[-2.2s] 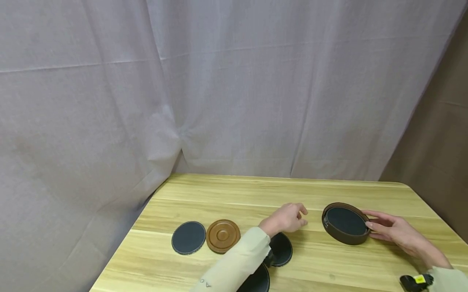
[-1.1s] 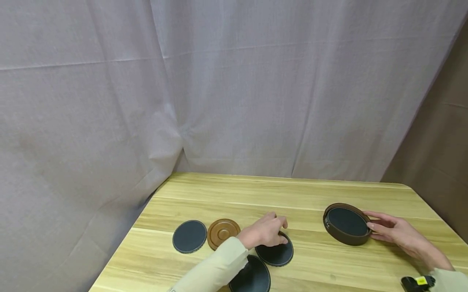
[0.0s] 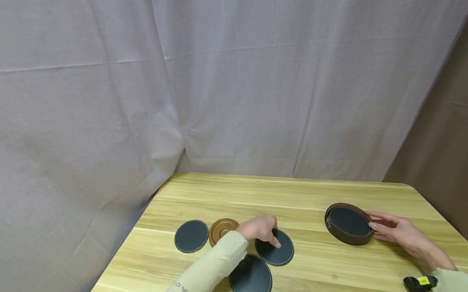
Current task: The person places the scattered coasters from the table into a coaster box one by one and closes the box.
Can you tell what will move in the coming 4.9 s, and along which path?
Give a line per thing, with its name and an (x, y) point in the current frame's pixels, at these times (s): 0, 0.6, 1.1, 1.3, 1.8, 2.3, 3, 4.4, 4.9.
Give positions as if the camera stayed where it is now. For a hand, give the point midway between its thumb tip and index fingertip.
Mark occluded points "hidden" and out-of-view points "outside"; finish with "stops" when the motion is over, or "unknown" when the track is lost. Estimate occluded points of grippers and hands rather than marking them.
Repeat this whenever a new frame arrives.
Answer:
round black leather coaster: (275, 247) (275, 247) (279, 246) (282, 246) (293, 244) (304, 237) (320, 213) (335, 209) (343, 210)
left hand: (284, 238) (284, 234) (290, 227) (291, 226) (298, 224) (304, 219) (313, 202) (327, 203) (333, 203)

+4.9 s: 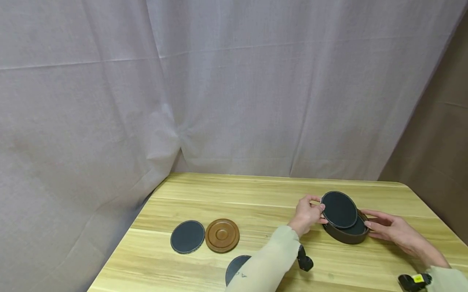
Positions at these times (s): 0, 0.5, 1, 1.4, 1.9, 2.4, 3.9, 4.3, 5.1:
round black leather coaster: (339, 209) (347, 216) (346, 218) stops
round black leather coaster: (236, 267) (236, 267) (236, 267) (236, 267) (236, 267) (236, 267) (236, 267) (236, 267) (243, 278)
left hand: (330, 203) (337, 207) (336, 211) (337, 212) (331, 216) (323, 221) (288, 255) (271, 268) (256, 268)

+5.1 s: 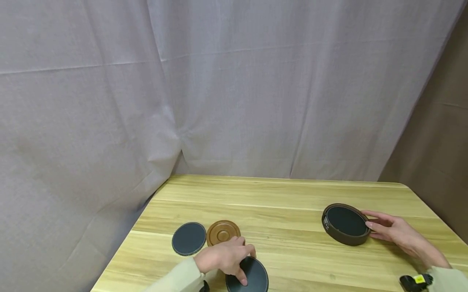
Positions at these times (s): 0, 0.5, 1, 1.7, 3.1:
round black leather coaster: (247, 277) (248, 277) (248, 275) (254, 274) (281, 228)
left hand: (258, 269) (256, 267) (258, 266) (267, 256) (275, 213)

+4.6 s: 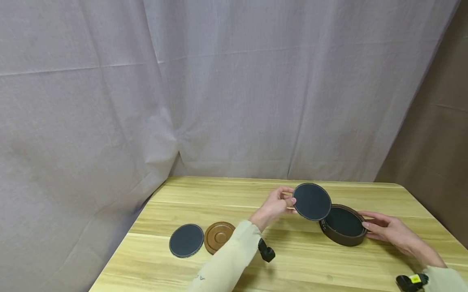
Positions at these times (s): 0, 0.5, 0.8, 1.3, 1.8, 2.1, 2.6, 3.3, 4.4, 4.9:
round black leather coaster: (312, 201) (320, 206) (327, 210) (333, 213) (342, 218) stops
left hand: (304, 196) (312, 201) (318, 203) (324, 207) (334, 210) (337, 212) (336, 214) (334, 216) (324, 211) (316, 217)

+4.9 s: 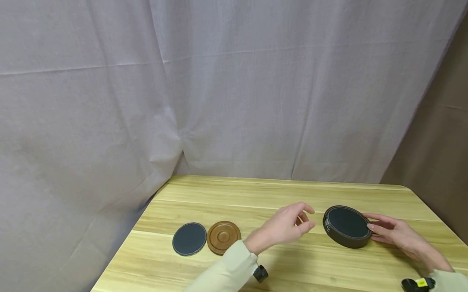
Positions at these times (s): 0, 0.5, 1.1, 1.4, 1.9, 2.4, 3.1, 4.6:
round black leather coaster: (189, 239) (189, 239) (189, 239) (189, 239) (189, 239) (189, 239) (189, 239) (184, 230)
left hand: (320, 218) (301, 220) (266, 223) (249, 221) (223, 219) (206, 227) (197, 233) (195, 215)

